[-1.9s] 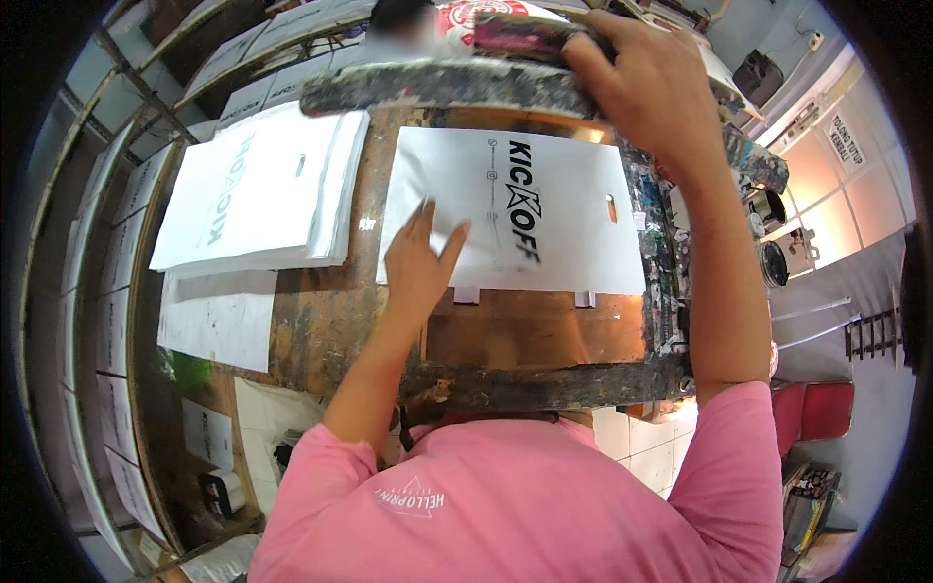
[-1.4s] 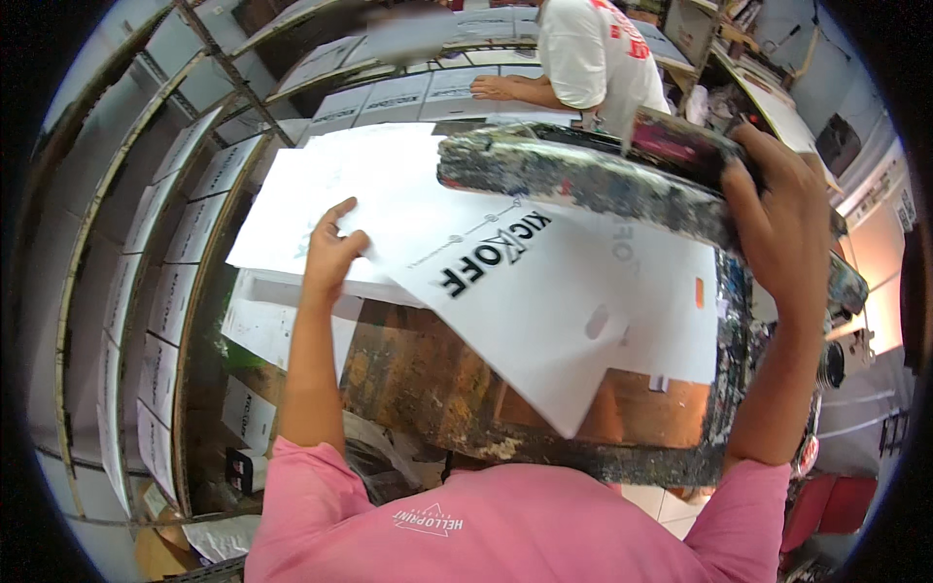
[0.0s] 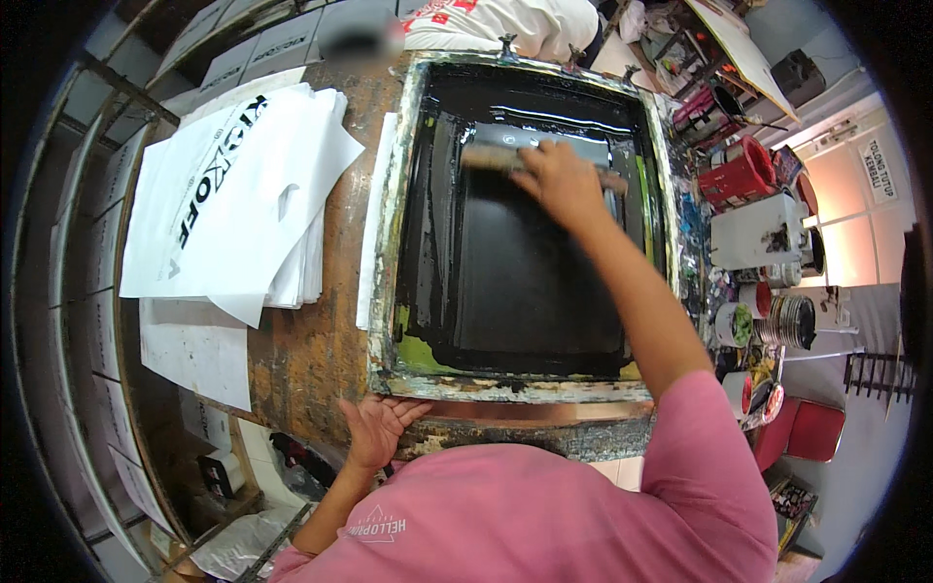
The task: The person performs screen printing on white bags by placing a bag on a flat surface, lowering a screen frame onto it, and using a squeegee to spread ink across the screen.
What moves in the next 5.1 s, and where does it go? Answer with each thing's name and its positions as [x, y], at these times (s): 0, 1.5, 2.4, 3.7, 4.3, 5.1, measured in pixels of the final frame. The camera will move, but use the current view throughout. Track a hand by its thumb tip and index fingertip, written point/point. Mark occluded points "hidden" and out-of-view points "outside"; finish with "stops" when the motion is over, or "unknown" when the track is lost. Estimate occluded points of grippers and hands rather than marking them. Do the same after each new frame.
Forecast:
ink-stained screen printing frame: [528, 226] [521, 173] [516, 112] [538, 231] [529, 222] [539, 235]
wooden squeegee: [544, 168] [624, 131] [652, 73] [547, 374] [542, 141] [550, 366]
white KICKOFF bag: [584, 340] [584, 340] [473, 288] [228, 208] stops
left hand: [333, 398]/[400, 379] [461, 352]/[406, 297] [353, 300]/[329, 257] [327, 384]/[405, 371] [335, 401]/[406, 385] [328, 396]/[398, 380]
right hand: [517, 181]/[528, 162] [721, 194]/[735, 128] [754, 115]/[769, 79] [528, 390]/[536, 358] [516, 150]/[528, 134] [532, 371]/[554, 348]

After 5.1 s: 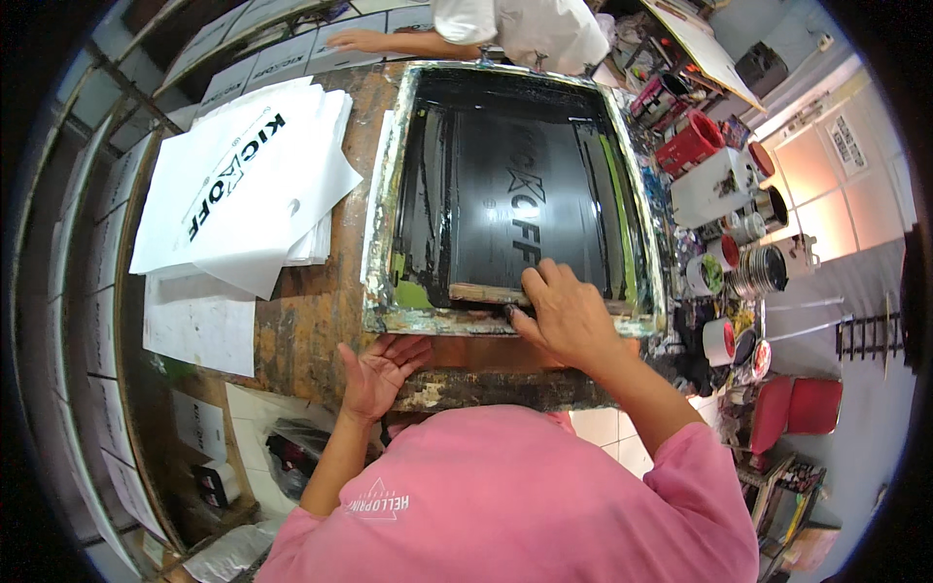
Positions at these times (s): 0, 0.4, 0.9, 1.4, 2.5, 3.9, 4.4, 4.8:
ink-stained screen printing frame: [513, 197] [515, 146] [468, 72] [466, 84] [506, 201] [512, 181] [466, 113] [449, 59]
wooden squeegee: [532, 299] [541, 114] [559, 3] [558, 10] [518, 303] [526, 257] [537, 55] outside
white KICKOFF bag: [410, 274] [410, 274] [491, 194] [372, 216] [257, 204] stops
white KICKOFF bag: hidden hidden hidden [540, 188] [540, 188] [540, 188] [540, 188] [489, 164]
left hand: [330, 347]/[396, 329] [389, 295]/[391, 216] [465, 247]/[419, 211] [224, 227]/[209, 201] [336, 326]/[394, 334] [280, 355]/[363, 307] [448, 306]/[395, 258] [428, 203]/[403, 178]
right hand: [516, 305]/[533, 281] [576, 132]/[596, 101] [628, 12]/outside [623, 20]/outside [501, 322]/[504, 291] [532, 276]/[552, 247] [598, 76]/[608, 43] [620, 16]/outside

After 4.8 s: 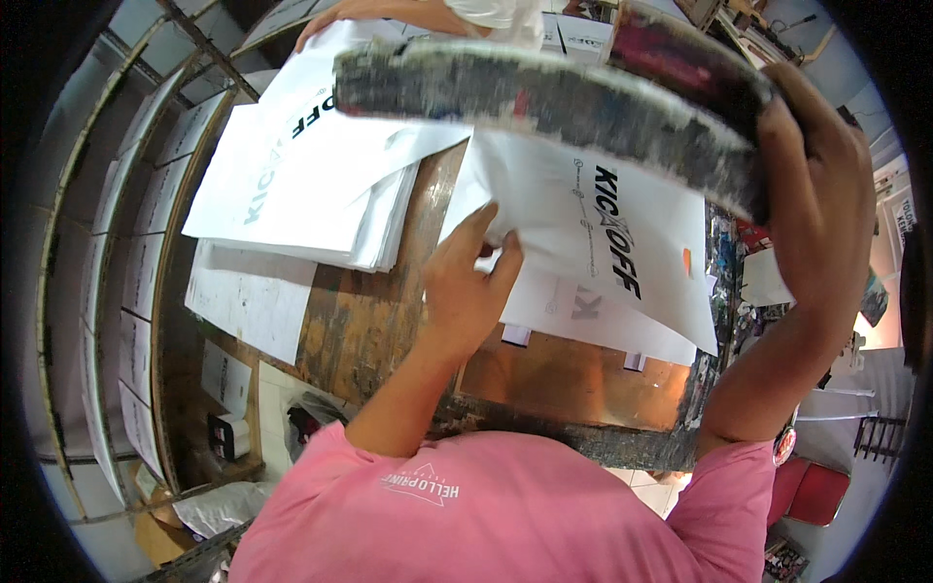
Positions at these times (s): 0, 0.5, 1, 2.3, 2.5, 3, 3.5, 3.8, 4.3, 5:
ink-stained screen printing frame: [569, 102] [571, 122] [573, 120] [586, 239] [586, 239] [586, 239] [604, 188] [571, 138] [575, 97] [569, 119]
wooden squeegee: [700, 61] [695, 88] [707, 116] [603, 162] [603, 136] [599, 317] [657, 171] [675, 108] [689, 66] [684, 82]
white KICKOFF bag: [590, 233] [400, 236] [318, 195] [325, 212] stops
white KICKOFF bag: [583, 313] [583, 313] [583, 313] [583, 313] [583, 313] [583, 313] [583, 313] [583, 313] [592, 248] [329, 197]
left hand: [514, 246]/[491, 213] [261, 227]/[242, 189] [198, 204]/[176, 183] [387, 370]/[447, 362] [374, 379]/[441, 363] [371, 368]/[443, 360] [463, 367]/[489, 259] [503, 336]/[458, 279] [501, 234]/[482, 204] [200, 209]/[192, 181]
right hand: [768, 115]/[772, 71] [767, 137]/[775, 99] [762, 148]/[773, 102] [583, 167]/[592, 154] [587, 142]/[595, 133] [577, 318]/[599, 298] [707, 206]/[728, 184] [762, 141]/[767, 158] [763, 107]/[757, 96] [760, 125]/[766, 91]

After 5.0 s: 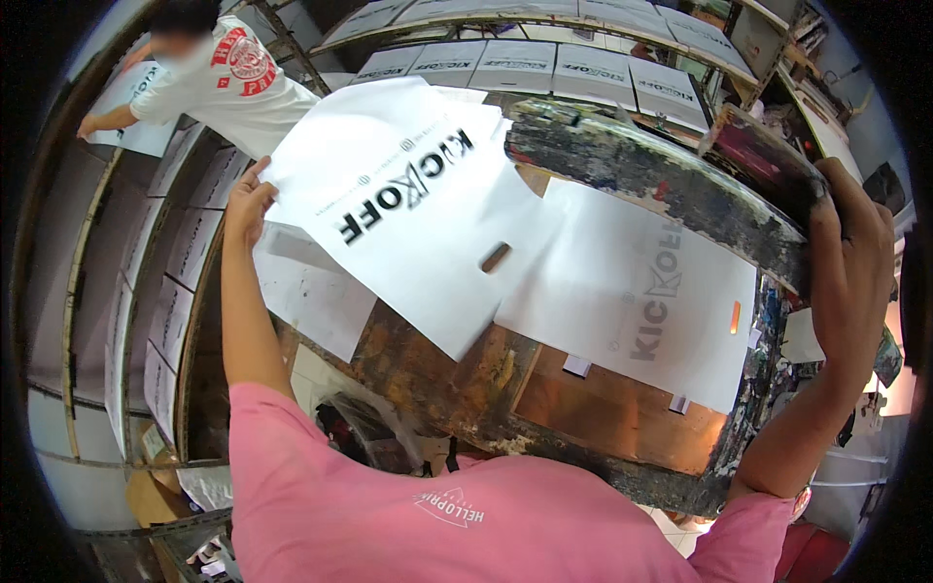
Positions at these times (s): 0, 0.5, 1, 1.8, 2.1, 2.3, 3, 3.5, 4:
ink-stained screen printing frame: [656, 168] [676, 166] [701, 289] [654, 291] [654, 291] [654, 291] [713, 284] [680, 194] [671, 171]
wooden squeegee: [765, 153] [780, 172] [723, 280] [669, 227] [676, 187] [678, 215] [726, 262] [761, 158] [768, 155]
white KICKOFF bag: [634, 289] [634, 289] [634, 289] [634, 289] [634, 289] [634, 289] [634, 289] [644, 303] [592, 278]
left hand: [276, 190]/[270, 162] [541, 333]/[541, 266] [442, 410]/[540, 282] [437, 376]/[491, 393] [425, 380]/[493, 380] [425, 375]/[489, 384] [500, 380]/[557, 303] [588, 356]/[554, 298] [415, 245]/[390, 209]
right hand: [821, 198]/[826, 167] [826, 197]/[830, 179] [731, 305]/[765, 259] [647, 235]/[659, 225] [660, 189]/[672, 183] [659, 219]/[671, 211] [745, 290]/[771, 285] [807, 198]/[809, 179] [811, 192]/[819, 157]

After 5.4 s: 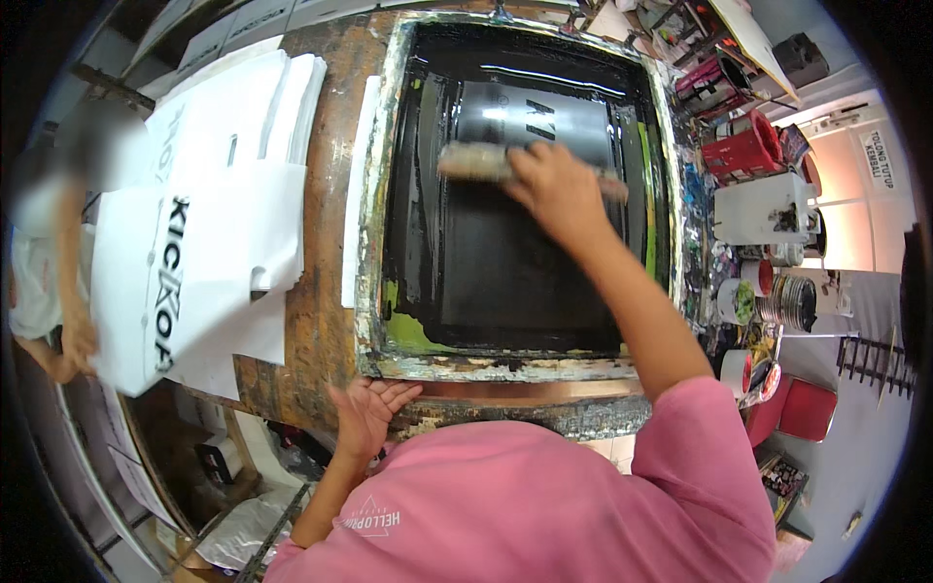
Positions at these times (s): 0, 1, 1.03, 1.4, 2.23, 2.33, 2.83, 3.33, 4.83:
ink-stained screen printing frame: [518, 197] [540, 210] [545, 208] [539, 148] [472, 49] [479, 60] [542, 56] [545, 205] [552, 233]
wooden squeegee: [532, 172] [550, 349] [553, 350] [620, 160] outside outside [706, 21] [541, 350] [555, 355]
white KICKOFF bag: [656, 340] [656, 340] [656, 340] [656, 340] [430, 247] [354, 268] [221, 240] [203, 257] [203, 257]
left hand: [322, 386]/[382, 376] [307, 407]/[379, 357] [297, 414]/[375, 361] [423, 338]/[376, 253] [256, 276]/[224, 238] [188, 299]/[161, 259] [103, 258]/[75, 239] [311, 383]/[384, 344] [281, 406]/[365, 367]
right hand: [511, 187]/[517, 161] [532, 363]/[556, 334] [539, 370]/[562, 342] [705, 236]/[748, 203] [809, 58]/[793, 6] [799, 63]/[789, 11] unknown

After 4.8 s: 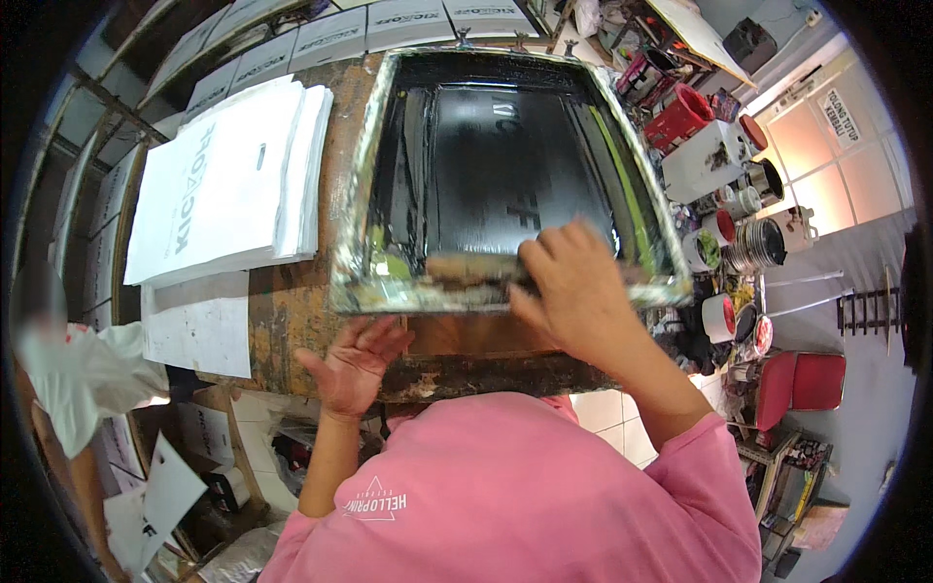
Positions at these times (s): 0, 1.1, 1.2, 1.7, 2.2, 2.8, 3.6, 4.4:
ink-stained screen printing frame: [503, 175] [428, 66] [437, 57] [449, 59] [473, 155] [493, 181] [493, 181] [433, 94]
wooden squeegee: [522, 271] outside outside outside [514, 181] [504, 197] [511, 183] [493, 25]
white KICKOFF bag: hidden [458, 185] [411, 202] [254, 236] [239, 234] stops
left hand: [289, 354]/[366, 314] [319, 218]/[292, 192] [251, 229]/[227, 205] [139, 241]/[113, 232] [245, 334]/[335, 241] [314, 342]/[379, 335] [317, 352]/[377, 332] [434, 294]/[385, 252]
right hand: [515, 287]/[536, 256] outside outside outside [540, 206]/[544, 126] [490, 216]/[491, 187] [493, 195]/[510, 180] [560, 34]/[571, 6]

